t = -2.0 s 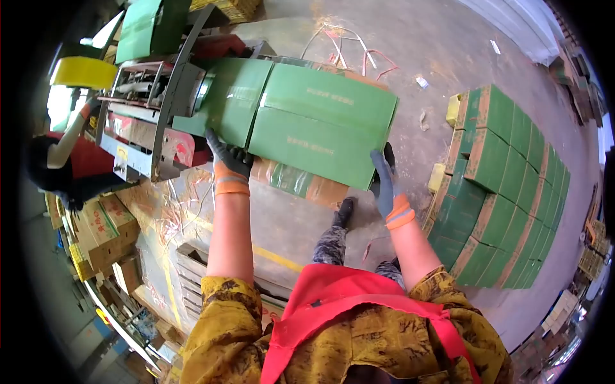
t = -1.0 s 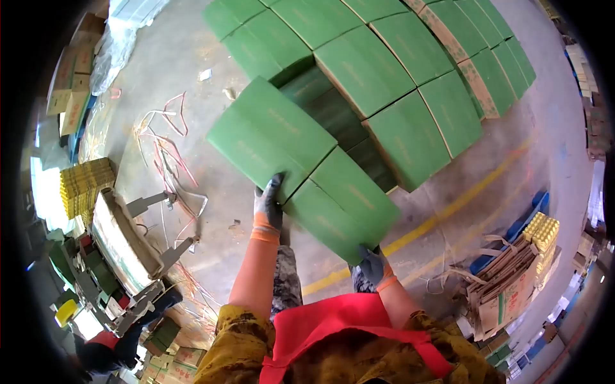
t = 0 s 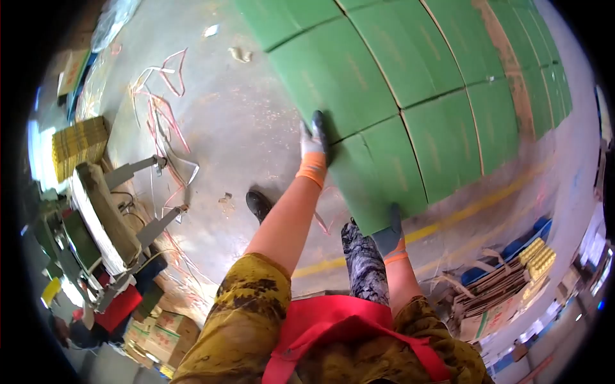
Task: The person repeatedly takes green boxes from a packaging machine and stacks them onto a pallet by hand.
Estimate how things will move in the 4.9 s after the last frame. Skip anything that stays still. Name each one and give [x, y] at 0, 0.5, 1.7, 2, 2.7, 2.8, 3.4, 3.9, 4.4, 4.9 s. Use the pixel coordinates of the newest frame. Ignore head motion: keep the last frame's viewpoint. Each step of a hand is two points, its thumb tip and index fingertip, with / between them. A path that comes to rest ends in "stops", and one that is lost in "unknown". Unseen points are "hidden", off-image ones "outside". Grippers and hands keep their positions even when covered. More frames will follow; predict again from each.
green cardboard box: hidden [63, 260] [99, 301] [97, 289] [99, 313] [98, 311] [110, 314] [121, 332] [204, 362] hidden
green cardboard box: hidden hidden [60, 265] [55, 255] [45, 224] [40, 210] [54, 199] [62, 224] outside [610, 179]
green cardboard box: hidden hidden hidden hidden [72, 262] [72, 262] [74, 268] [93, 294] [315, 381] [594, 123]
left hand: [314, 121]/[313, 117] [92, 292]/[86, 288] [112, 308]/[121, 303] [110, 297]/[124, 290] [120, 323]/[131, 310] [119, 321]/[129, 308] [133, 328]/[142, 321] [146, 337]/[152, 325] [178, 334]/[184, 316] unknown
right hand: [388, 213]/[379, 203] [88, 232]/[84, 199] [64, 238]/[63, 212] [62, 223]/[65, 198] [46, 195]/[56, 173] [38, 189]/[48, 169] [43, 180]/[52, 153] [52, 209]/[58, 166] [478, 322]/[485, 282] [576, 189]/[571, 181]

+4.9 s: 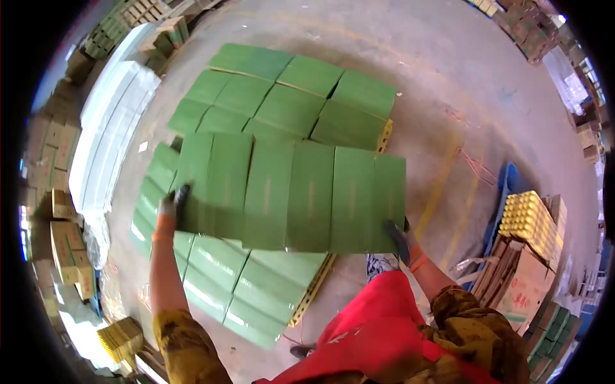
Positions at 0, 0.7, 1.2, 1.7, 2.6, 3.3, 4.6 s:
green cardboard box: [213, 185] [284, 67] stops
green cardboard box: [369, 200] [374, 99] stops
green cardboard box: [289, 195] [328, 82] stops
green cardboard box: hidden hidden [138, 381] outside outside outside outside
green cardboard box: hidden hidden hidden outside outside [118, 367] [186, 374]
green cardboard box: hidden hidden hidden hidden outside outside [189, 380]
left hand: [184, 188]/[185, 188] [270, 59]/[262, 56] [161, 332]/[138, 338] outside outside outside outside
right hand: [390, 223]/[391, 211] [385, 123]/[389, 122] [314, 252]/[304, 246] [146, 372]/[145, 363] [143, 380]/[140, 368] [111, 354]/[114, 352] [212, 380]/[212, 361]

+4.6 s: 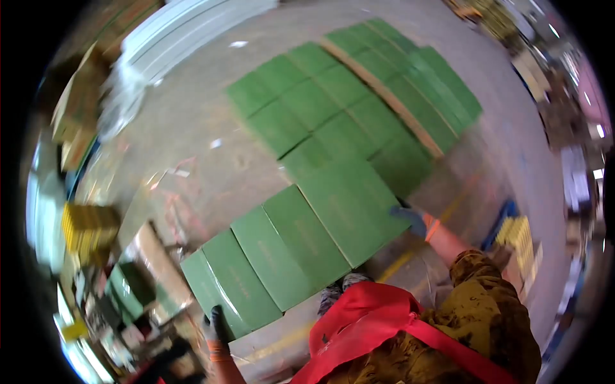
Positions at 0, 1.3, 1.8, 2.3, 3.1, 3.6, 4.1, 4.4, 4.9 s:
green cardboard box: [446, 82] [446, 82] [446, 82] [447, 84] [462, 79] [459, 81] [450, 80] [450, 80] hidden
green cardboard box: [229, 285] [391, 73] [413, 68] [413, 68] [413, 68] [413, 68] [413, 68] [413, 68] hidden
green cardboard box: [354, 206] [450, 124] [452, 123] [452, 123] [452, 123] [452, 123] [452, 123] [452, 123] hidden
green cardboard box: [290, 248] [424, 99] [432, 95] [432, 95] [432, 95] [432, 95] [432, 95] [432, 95] hidden
left hand: [215, 308]/[216, 304] [386, 58]/[381, 53] [429, 64]/[425, 54] [423, 48]/[416, 47] [467, 79]/[465, 77] [465, 78]/[461, 70] [460, 119]/[455, 110] [447, 218]/[440, 222] [438, 307]/[438, 309]
right hand: [394, 211]/[385, 198] [454, 141]/[453, 143] [468, 132]/[468, 136] [477, 110]/[473, 115] [467, 95]/[461, 98] [469, 103]/[465, 102] [482, 140]/[477, 141] [493, 173]/[493, 176] [452, 167]/[454, 169]

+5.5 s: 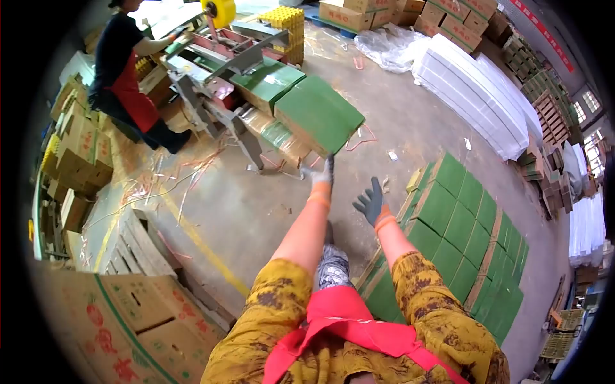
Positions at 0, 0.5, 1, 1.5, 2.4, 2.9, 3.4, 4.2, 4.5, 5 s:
green cardboard box: [319, 115] [301, 153] [274, 149] [246, 132] [251, 133] [290, 156] [438, 211] [484, 265] hidden hidden
green cardboard box: [267, 82] [267, 82] [321, 99] [353, 63] [324, 54] [426, 142] [429, 301] [455, 323] hidden hidden
green cardboard box: hidden hidden [271, 78] [271, 78] [288, 90] [363, 153] [438, 258] [475, 292] hidden hidden
green cardboard box: hidden hidden hidden hidden [256, 98] [256, 98] [256, 98] [256, 98] [256, 98] [299, 136]
left hand: [329, 157]/[301, 168] [294, 188]/[280, 194] [265, 175]/[266, 182] [238, 155]/[248, 164] [241, 151]/[245, 163] [263, 165]/[262, 172] [443, 189]/[438, 192] [479, 256]/[489, 251] [424, 212]/[434, 196] [310, 140]/[295, 144]
right hand: [376, 181]/[373, 182] [345, 72]/[348, 73] [347, 113]/[350, 107] [383, 84]/[378, 87] [348, 54]/[344, 58] [449, 165]/[445, 169] [421, 319]/[421, 316] [442, 331]/[441, 339] [434, 271]/[437, 273] [360, 112]/[359, 108]

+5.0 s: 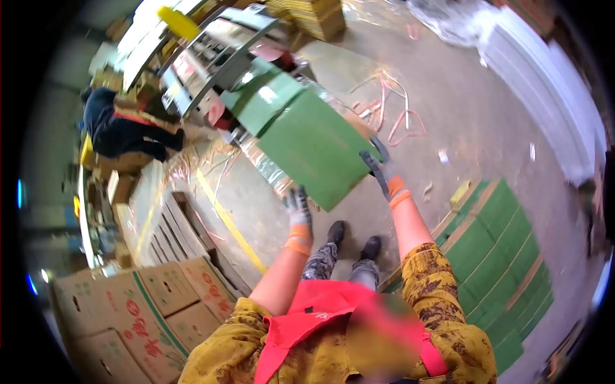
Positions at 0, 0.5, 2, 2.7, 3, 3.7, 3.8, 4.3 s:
green cardboard box: [315, 149] [279, 238] [244, 214] [370, 185] [467, 275] [477, 313] stops
green cardboard box: [261, 96] [261, 96] [347, 122] [447, 320] [405, 368] [414, 360] stops
green cardboard box: hidden hidden [276, 149] [433, 282] [439, 342] [447, 341] stops
left hand: [301, 191]/[288, 187] [255, 267]/[257, 260] [218, 227]/[225, 223] [361, 197]/[359, 184] [481, 275]/[480, 268] [475, 309]/[491, 309] [451, 319]/[466, 317] [367, 310]/[376, 299]
right hand: [368, 159]/[375, 142] [329, 172]/[341, 143] [383, 119]/[386, 111] [440, 350]/[447, 339] [390, 382]/[392, 378] [396, 366]/[394, 372] [387, 360]/[387, 367] [338, 357]/[336, 355]

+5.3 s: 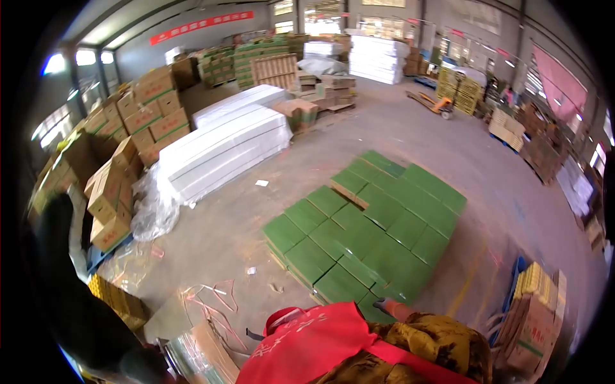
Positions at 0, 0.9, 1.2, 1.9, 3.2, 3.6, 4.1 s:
green cardboard box: hidden hidden hidden [165, 362] [198, 383] outside outside
green cardboard box: hidden hidden hidden hidden [163, 372] [171, 371] [193, 344]
left hand: [149, 347]/[59, 222] [224, 178]/[197, 126] [140, 234]/[113, 191] outside outside outside outside
right hand: [373, 306]/[374, 303] [241, 108]/[238, 66] [208, 141]/[197, 112] [187, 328]/[179, 326] [199, 335]/[197, 329] [170, 359]/[159, 345] [205, 333]/[195, 321]

